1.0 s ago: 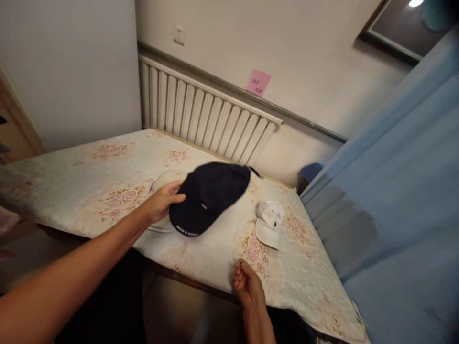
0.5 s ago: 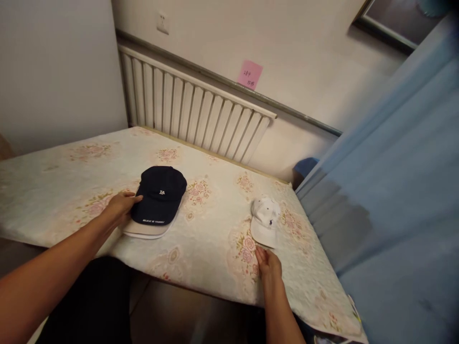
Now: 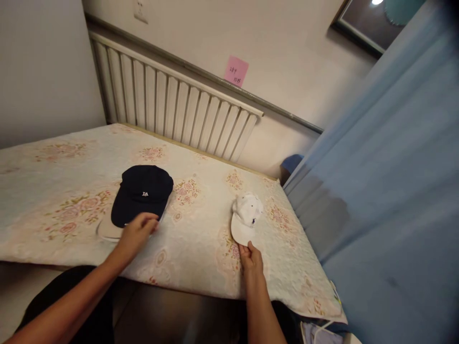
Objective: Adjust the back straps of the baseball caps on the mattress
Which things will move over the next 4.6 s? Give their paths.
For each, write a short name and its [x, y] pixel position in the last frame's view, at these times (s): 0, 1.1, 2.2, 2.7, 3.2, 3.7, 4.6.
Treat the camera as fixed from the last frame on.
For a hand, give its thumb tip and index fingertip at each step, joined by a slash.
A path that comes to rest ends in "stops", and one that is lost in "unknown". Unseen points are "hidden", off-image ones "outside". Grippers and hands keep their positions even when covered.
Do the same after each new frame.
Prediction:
white baseball cap: [246, 218] [205, 267] [200, 340] outside outside outside [170, 326]
left hand: [167, 225]/[164, 224] [190, 254]/[201, 235] [209, 289]/[213, 290] [208, 301]/[214, 290] [206, 287]/[211, 291] [197, 287]/[197, 296] [168, 253]/[175, 265]
right hand: [247, 240]/[248, 235] [238, 273]/[241, 270] [223, 264]/[213, 256] [201, 294]/[197, 275] [216, 268]/[209, 272] [207, 283]/[207, 288] [214, 301]/[210, 284]

